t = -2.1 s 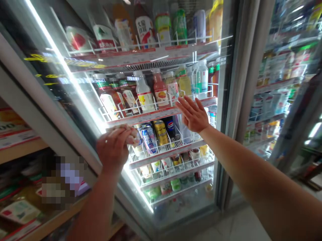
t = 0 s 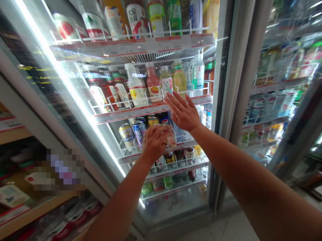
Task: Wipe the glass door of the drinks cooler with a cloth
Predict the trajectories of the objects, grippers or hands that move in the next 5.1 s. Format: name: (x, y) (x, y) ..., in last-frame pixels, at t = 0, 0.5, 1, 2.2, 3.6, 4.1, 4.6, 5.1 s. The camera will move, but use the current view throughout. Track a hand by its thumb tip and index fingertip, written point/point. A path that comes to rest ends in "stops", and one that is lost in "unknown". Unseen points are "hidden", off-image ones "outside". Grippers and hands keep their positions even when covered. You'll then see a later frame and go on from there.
pink and white cloth: (164, 136) (165, 122) (168, 115) (146, 106) (137, 96) (148, 96) (153, 107) (175, 93)
left hand: (165, 135)/(172, 132) (164, 126)/(165, 117) (129, 134)/(118, 121) (129, 135)/(118, 122) stops
right hand: (174, 110)/(167, 97) (170, 128)/(160, 116) (174, 118)/(165, 114) (152, 115)/(138, 112) (142, 110)/(127, 105) (152, 109)/(135, 99) (161, 114)/(146, 109) (178, 107)/(166, 97)

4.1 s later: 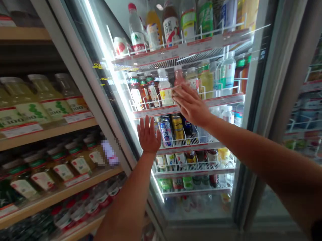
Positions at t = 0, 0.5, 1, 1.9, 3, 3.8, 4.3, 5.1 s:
pink and white cloth: (179, 94) (183, 105) (205, 92) (211, 128) (188, 140) (170, 146) (173, 123) (158, 92)
right hand: (182, 107)/(168, 97) (189, 112)/(176, 107) (206, 105)/(197, 96) (218, 136)/(209, 132) (193, 150)/(183, 145) (172, 154)/(162, 150) (178, 134)/(166, 128) (165, 105)/(150, 97)

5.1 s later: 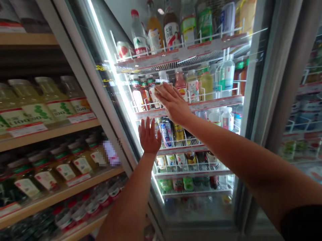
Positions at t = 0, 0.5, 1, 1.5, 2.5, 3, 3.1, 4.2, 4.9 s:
pink and white cloth: (159, 94) (163, 111) (180, 104) (203, 90) (217, 82) (224, 91) (224, 96) (218, 132) (205, 150)
right hand: (166, 106)/(151, 98) (171, 117)/(156, 113) (186, 111)/(173, 105) (206, 98)/(197, 83) (220, 93)/(215, 75) (226, 99)/(222, 82) (227, 102)/(222, 87) (222, 138)/(217, 132) (212, 155)/(202, 154)

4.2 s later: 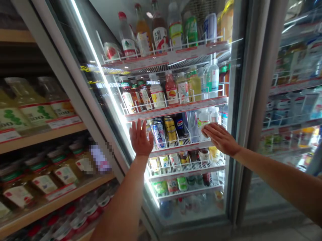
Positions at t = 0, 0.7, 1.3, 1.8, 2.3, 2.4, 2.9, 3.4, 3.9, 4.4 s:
pink and white cloth: (207, 131) (196, 148) (168, 128) (173, 130) (144, 123) (146, 123) (141, 120) (148, 118) (154, 117) (155, 106)
left hand: (150, 133)/(145, 122) (150, 133)/(145, 122) (150, 133)/(144, 122) (175, 138)/(174, 126) (146, 129)/(145, 120) (149, 130)/(151, 122) (145, 129)/(147, 120) (148, 127)/(152, 119) (152, 125)/(159, 116) (154, 118)/(161, 107)
right hand: (211, 136)/(206, 131) (203, 153)/(193, 153) (177, 133)/(167, 125) (181, 137)/(175, 124) (206, 123)/(206, 112) stops

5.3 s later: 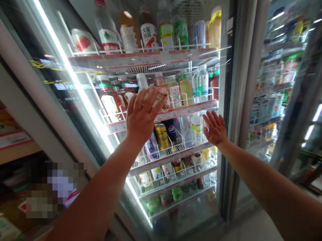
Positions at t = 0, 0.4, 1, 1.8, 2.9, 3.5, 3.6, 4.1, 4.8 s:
pink and white cloth: (158, 98) (146, 105) (123, 130) (143, 166) (158, 156) (174, 150) (166, 145) (152, 144) (126, 131)
left hand: (154, 115)/(168, 102) (145, 123)/(159, 111) (118, 144)/(133, 133) (138, 178)/(147, 166) (158, 165)/(164, 154) (176, 158)/(183, 150) (170, 155)/(177, 146) (151, 152)/(158, 143) (128, 142)/(133, 128)

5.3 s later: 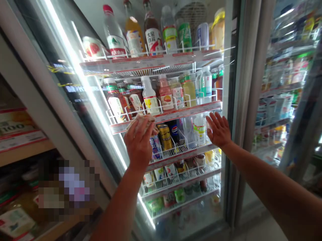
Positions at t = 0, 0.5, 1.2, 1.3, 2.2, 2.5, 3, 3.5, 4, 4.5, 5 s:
pink and white cloth: (144, 123) (168, 122) (171, 142) (164, 139) (146, 159) (149, 158) (157, 152) (177, 148) (152, 122) (145, 107) (174, 115)
left hand: (145, 131)/(152, 121) (167, 128)/(176, 121) (170, 148)/(178, 141) (166, 147)/(174, 141) (146, 167)/(154, 160) (152, 166)/(158, 160) (161, 160)/(167, 152) (178, 153)/(186, 148) (153, 129)/(160, 120) (149, 118)/(156, 107) (173, 121)/(182, 113)

